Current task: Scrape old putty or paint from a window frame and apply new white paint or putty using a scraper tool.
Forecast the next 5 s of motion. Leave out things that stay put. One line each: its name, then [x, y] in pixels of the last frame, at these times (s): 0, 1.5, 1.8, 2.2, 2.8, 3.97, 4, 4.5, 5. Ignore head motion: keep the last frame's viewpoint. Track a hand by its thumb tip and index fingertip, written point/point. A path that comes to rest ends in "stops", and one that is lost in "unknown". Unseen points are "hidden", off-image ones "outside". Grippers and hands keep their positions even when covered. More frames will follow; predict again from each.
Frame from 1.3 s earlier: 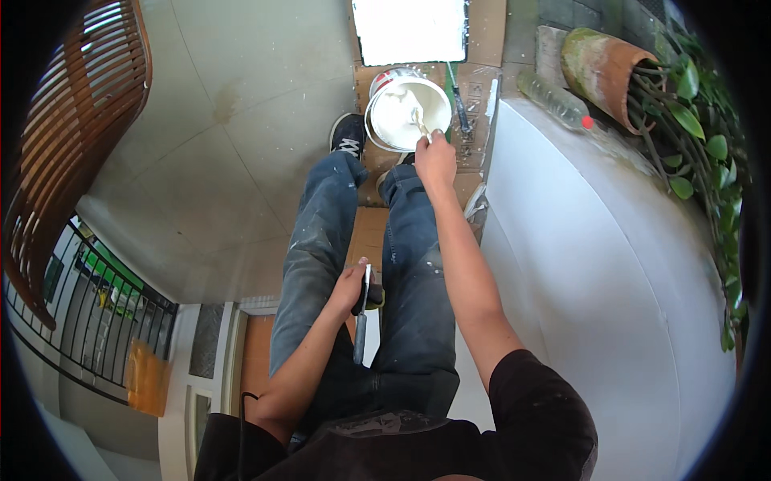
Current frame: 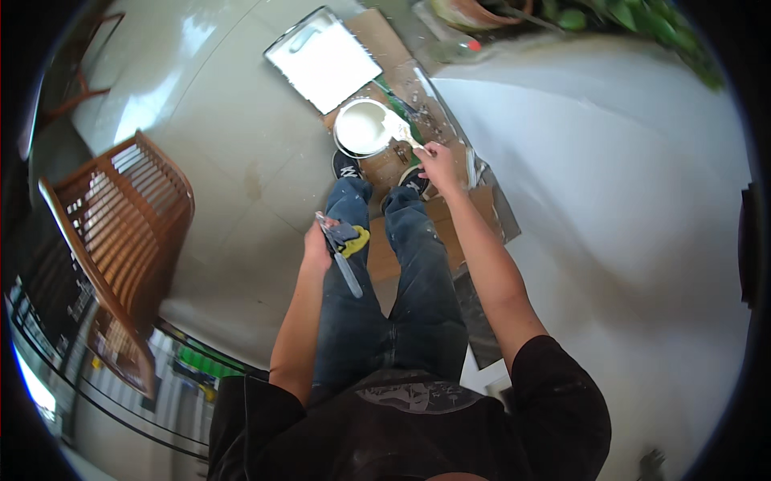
white-handled paintbrush: [404, 132] [530, 365] [529, 365] [535, 376] [537, 390] [547, 385] [545, 387] [530, 393] [520, 396]
metal scraper with yellow-gray rag: [341, 244] [421, 270] [405, 231] [459, 255] [491, 326] [524, 343] [523, 345] [497, 343] [501, 355]
left hand: [320, 212]/[328, 223] [444, 240]/[454, 250] [422, 205]/[433, 207] [485, 233]/[487, 240] [519, 312]/[516, 316] [556, 329]/[547, 340] [555, 332]/[546, 342] [525, 325]/[519, 335] [530, 337]/[522, 349]
right hand: [416, 150]/[418, 155] [523, 381]/[520, 375] [523, 385]/[519, 375] [526, 393]/[524, 384] [527, 397]/[524, 394] [538, 394]/[537, 387] [537, 395]/[536, 388] [520, 404]/[520, 398] [509, 408]/[511, 402]

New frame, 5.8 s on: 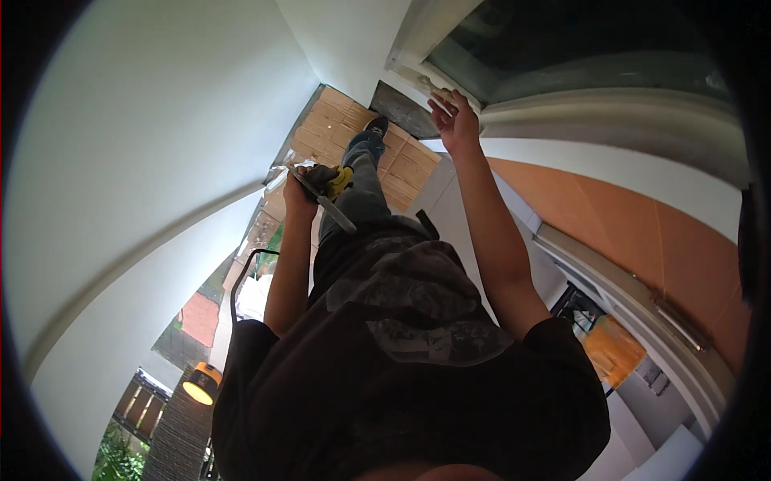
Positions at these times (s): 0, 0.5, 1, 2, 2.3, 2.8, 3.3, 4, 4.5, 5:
white-handled paintbrush: [431, 87] [432, 70] [426, 71] [417, 72] [426, 78] [448, 97] [466, 108] [484, 120] [468, 115] [431, 81]
metal scraper with yellow-gray rag: [322, 189] [311, 210] [317, 218] [315, 213] [318, 211] [322, 206] [342, 197] [354, 195] [349, 195] [336, 200]
left hand: [292, 164]/[304, 172] [282, 187]/[293, 194] [283, 199]/[293, 208] [283, 194]/[293, 204] [288, 190]/[298, 200] [292, 184]/[302, 193] [314, 175]/[323, 184] [320, 177]/[332, 182] [320, 179]/[328, 185] [305, 187]/[314, 193]
right hand: [456, 92]/[446, 91] [461, 83]/[451, 81] [451, 77]/[446, 78] [439, 74]/[436, 77] [450, 82]/[447, 85] [469, 100]/[466, 103] [485, 106]/[485, 111] [492, 112]/[493, 119] [467, 97]/[475, 108] [432, 68]/[439, 80]

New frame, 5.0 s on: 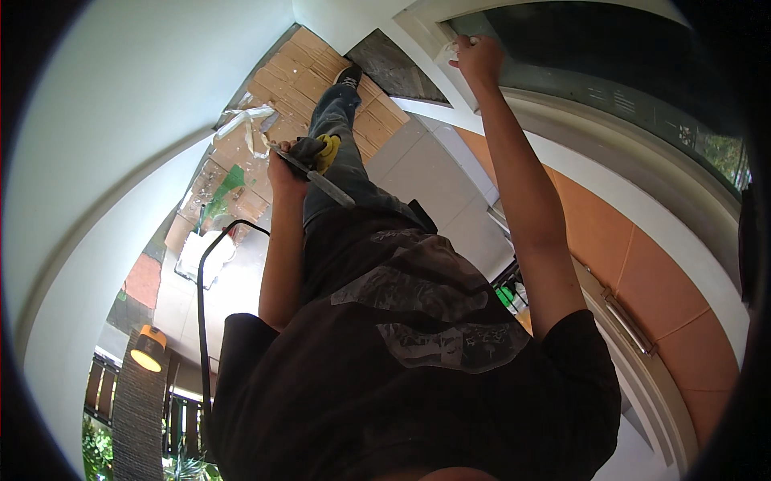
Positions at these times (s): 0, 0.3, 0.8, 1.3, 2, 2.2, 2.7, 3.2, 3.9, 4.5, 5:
white-handled paintbrush: [451, 49] [442, 28] [456, 55] [482, 95] [495, 106] [486, 102] [464, 63] [451, 39] [437, 41] [437, 41] [449, 40]
left hand: [275, 141]/[286, 150] [274, 141]/[284, 149] [272, 138]/[282, 145] [282, 136]/[291, 141] [289, 135]/[298, 141] [290, 135]/[298, 141] [280, 142]/[289, 147] [268, 144]/[280, 150] stops
right hand: [457, 37]/[459, 51] [464, 22]/[458, 26] [474, 50]/[469, 53] [501, 94]/[499, 96] [510, 98]/[506, 111] [495, 91]/[498, 105] [467, 51]/[472, 63] [468, 36]/[468, 38] [451, 58]/[448, 42] [452, 58]/[451, 43] [458, 52]/[464, 45]

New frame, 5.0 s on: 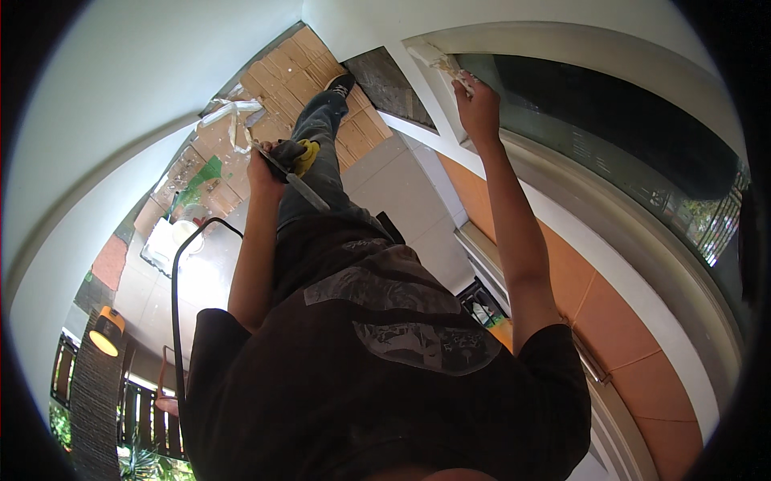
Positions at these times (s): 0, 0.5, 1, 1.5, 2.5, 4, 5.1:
white-handled paintbrush: [448, 67] [446, 63] [448, 70] [462, 103] [476, 142] [400, 186] [477, 130]
metal scraper with yellow-gray rag: [293, 162] [290, 162] [291, 161] [292, 161] [293, 161] [285, 184] [286, 128]
left hand: [258, 142]/[267, 150] [254, 142]/[265, 150] [257, 139]/[267, 149] [263, 139]/[273, 147] [265, 137]/[272, 146] [261, 143]/[269, 160] [258, 86]/[267, 102]
right hand: [454, 81]/[461, 75] [450, 73]/[456, 65] [456, 79]/[459, 71] [472, 113]/[474, 105] [487, 146]/[490, 139] [414, 205]/[408, 202] [488, 129]/[492, 133]

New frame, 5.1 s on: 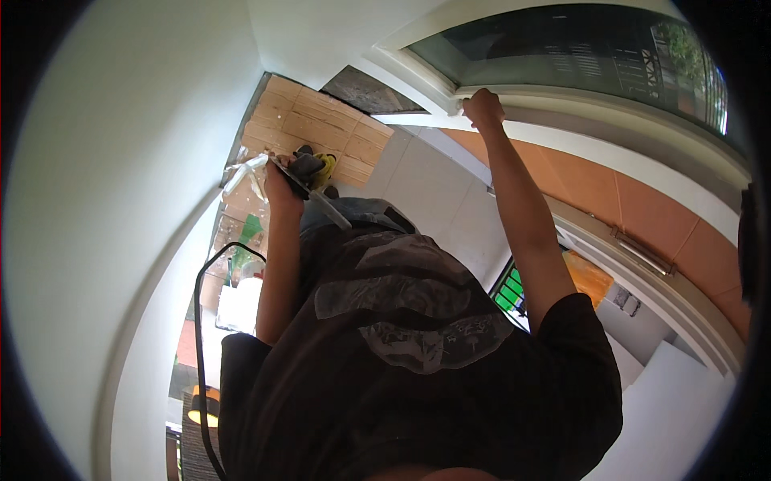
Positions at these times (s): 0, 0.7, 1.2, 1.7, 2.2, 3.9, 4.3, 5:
white-handled paintbrush: [459, 106] [451, 104] [416, 77] [418, 136] [419, 162] [392, 139] [384, 136] [374, 137]
metal scraper with yellow-gray rag: [308, 177] [286, 180] [285, 176] [299, 161] [313, 145] hidden [298, 129] [289, 133]
left hand: [270, 154]/[284, 164] [250, 162]/[261, 169] [247, 158]/[258, 164] [265, 135]/[278, 139] [286, 114]/[299, 121] [307, 105]/[318, 132] [298, 109]/[305, 121] [271, 88]/[283, 106]
right hand: [468, 101]/[473, 102] [458, 94]/[461, 100] [430, 72]/[430, 82] [433, 142]/[431, 152] [437, 169]/[430, 178] [412, 151]/[401, 160] [397, 148]/[388, 153] [390, 150]/[375, 150]

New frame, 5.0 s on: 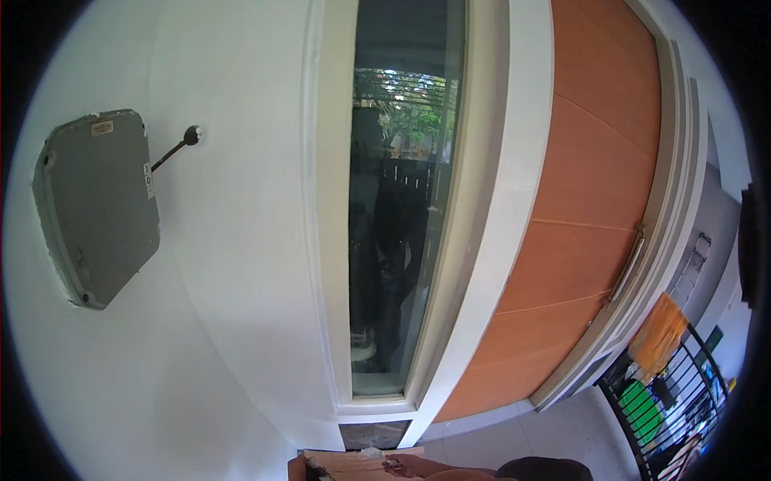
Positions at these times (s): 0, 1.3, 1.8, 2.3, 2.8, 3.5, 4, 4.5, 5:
white-handled paintbrush: [376, 453] [378, 460] [379, 467] [411, 476] [388, 463] [368, 458] [383, 459] [386, 455] [374, 450]
metal scraper with yellow-gray rag: [316, 470] outside outside outside outside outside outside [326, 476] [318, 475]
left hand: [291, 447]/[303, 456] [303, 467]/[307, 474] outside outside outside [292, 472]/[300, 476] [308, 465]/[320, 470] [310, 455]/[318, 462] [299, 451]/[313, 458]
right hand: [391, 454]/[384, 460] [386, 461]/[384, 467] [387, 467]/[385, 473] [421, 476]/outside [397, 464]/[396, 471] [377, 458]/[376, 464] [392, 459]/[391, 464] [393, 456]/[393, 462] [381, 453]/[381, 459]

